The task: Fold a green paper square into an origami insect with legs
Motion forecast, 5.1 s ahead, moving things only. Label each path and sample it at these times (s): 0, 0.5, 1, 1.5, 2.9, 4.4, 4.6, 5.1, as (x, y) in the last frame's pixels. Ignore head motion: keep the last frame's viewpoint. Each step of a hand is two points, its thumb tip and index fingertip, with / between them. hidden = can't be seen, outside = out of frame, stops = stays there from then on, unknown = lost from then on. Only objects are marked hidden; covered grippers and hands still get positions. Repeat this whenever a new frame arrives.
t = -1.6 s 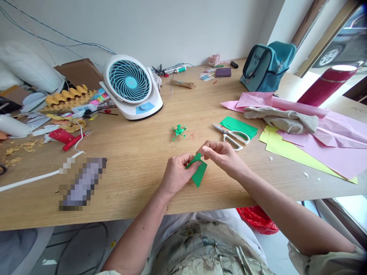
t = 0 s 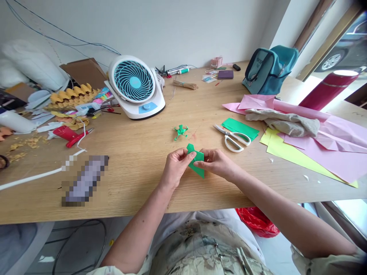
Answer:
partly folded green origami paper: (196, 160) (195, 162) (196, 163) (195, 166) (195, 161) (195, 151) (194, 151) (197, 156)
left hand: (197, 153)/(193, 161) (196, 153)/(192, 161) (200, 157)/(193, 160) (193, 148)/(192, 156) (193, 150)/(188, 158) (196, 152)/(193, 151) (194, 151)/(191, 150) (196, 156)/(192, 153)
right hand: (192, 164)/(199, 165) (192, 165)/(196, 166) (191, 163)/(202, 165) (191, 165)/(200, 166) (193, 162)/(197, 164) (197, 155)/(202, 152) (203, 145)/(197, 150) (202, 145)/(195, 145)

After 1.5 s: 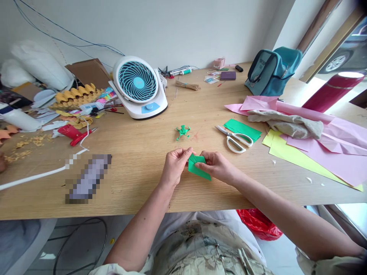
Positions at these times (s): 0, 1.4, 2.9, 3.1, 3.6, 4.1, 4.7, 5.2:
partly folded green origami paper: (197, 166) (197, 161) (197, 152) (196, 151) (200, 156) (192, 148) (196, 158) (193, 160)
left hand: (195, 148)/(194, 156) (196, 150)/(190, 158) (198, 152)/(195, 151) (197, 151)/(193, 150) (198, 156)/(195, 154) (192, 151)/(194, 152) (196, 150)/(194, 148) (197, 150)/(199, 153)
right hand: (194, 165)/(202, 167) (195, 162)/(199, 164) (200, 155)/(205, 152) (206, 145)/(199, 151) (205, 145)/(197, 146) (198, 161)/(195, 146) (205, 157)/(202, 158) (202, 160)/(195, 161)

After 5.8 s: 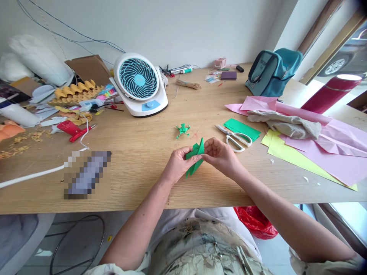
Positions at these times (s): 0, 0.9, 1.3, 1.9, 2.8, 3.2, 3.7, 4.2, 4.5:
partly folded green origami paper: (196, 157) (195, 157) (194, 155) (190, 152) (194, 154) (195, 155) (198, 157) (204, 154) (206, 154)
left hand: (203, 156)/(203, 154) (200, 153)/(195, 151) (199, 151)/(194, 145) (194, 145)/(187, 146) (201, 151)/(195, 153) (202, 154)/(196, 152) (208, 160)/(199, 161) (199, 151)/(201, 147) (198, 154)/(204, 149)
right hand: (199, 155)/(204, 149) (199, 155)/(204, 161) (194, 159)/(203, 169) (191, 169)/(200, 175) (194, 158)/(202, 169) (199, 155)/(200, 156) (198, 156)/(204, 159) (205, 148)/(204, 150) (206, 146)/(205, 149)

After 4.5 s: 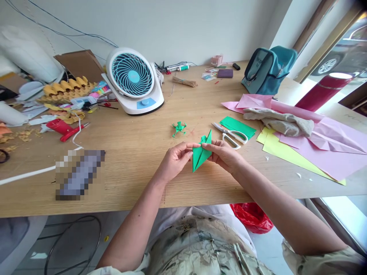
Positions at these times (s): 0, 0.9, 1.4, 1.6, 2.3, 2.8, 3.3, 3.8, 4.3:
partly folded green origami paper: (201, 152) (194, 154) (193, 154) (193, 155) (192, 158) (194, 156) (194, 168) stops
left hand: (194, 152)/(199, 147) (194, 150)/(192, 152) (195, 153)/(188, 151) (196, 154)/(190, 153) (198, 155)/(194, 155) (198, 151)/(193, 154) (199, 166)/(193, 166) (194, 169)/(195, 164) (190, 181)/(192, 167)
right hand: (201, 144)/(200, 147) (196, 149)/(197, 154) (196, 154)/(199, 158) (195, 156)/(197, 156) (193, 159)/(196, 154) (188, 164)/(203, 169) (211, 163)/(205, 162) (204, 170)/(196, 169) (197, 179)/(189, 161)

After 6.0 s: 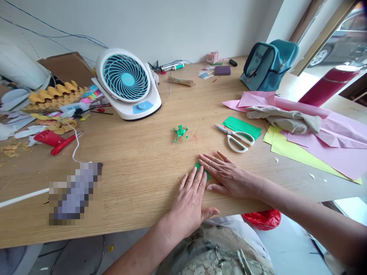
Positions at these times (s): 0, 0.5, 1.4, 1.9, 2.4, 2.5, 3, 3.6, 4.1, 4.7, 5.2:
partly folded green origami paper: (201, 171) (201, 168) (196, 169) (195, 170) (195, 168) (196, 168) (196, 166) (198, 166) (197, 165) (192, 167) (192, 166)
left hand: (220, 211)/(206, 175) (219, 207)/(208, 175) (198, 190)/(197, 174) (192, 180)/(194, 177) (194, 177)/(194, 174) (194, 176)/(194, 174) (195, 177)/(195, 173) (198, 177)/(198, 173) (194, 177)/(198, 174) (185, 177)/(188, 178) (189, 173)/(190, 177)
right hand: (208, 189)/(198, 161) (207, 178)/(199, 157) (217, 165)/(206, 153) (210, 168)/(201, 166) (209, 165)/(209, 168) (209, 165)/(209, 168) (203, 171)/(203, 173) (204, 173)/(203, 175) (201, 171)/(201, 175) (200, 169)/(200, 172) (199, 167)/(200, 170)

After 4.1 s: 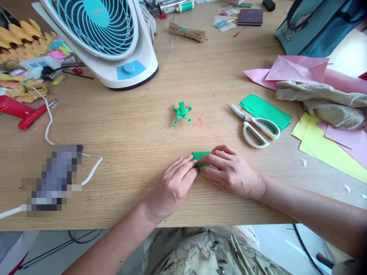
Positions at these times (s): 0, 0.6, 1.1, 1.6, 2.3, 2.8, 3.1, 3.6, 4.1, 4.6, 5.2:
left hand: (194, 175)/(199, 172) (183, 174)/(187, 176) (189, 169)/(189, 173) (191, 167)/(191, 170) (191, 166)/(190, 169) (190, 167)/(190, 170) (187, 171)/(192, 169) (194, 180)/(200, 166) (196, 181)/(200, 166) (198, 183)/(199, 165) (194, 181)/(199, 165)
right hand: (204, 170)/(204, 172) (203, 166)/(202, 170) (202, 164)/(202, 167) (203, 164)/(203, 167) (204, 165)/(203, 166) (204, 163)/(203, 165) (204, 163)/(203, 166) (220, 163)/(214, 161) (210, 164)/(204, 162) (215, 159)/(212, 160) (211, 160)/(211, 162)

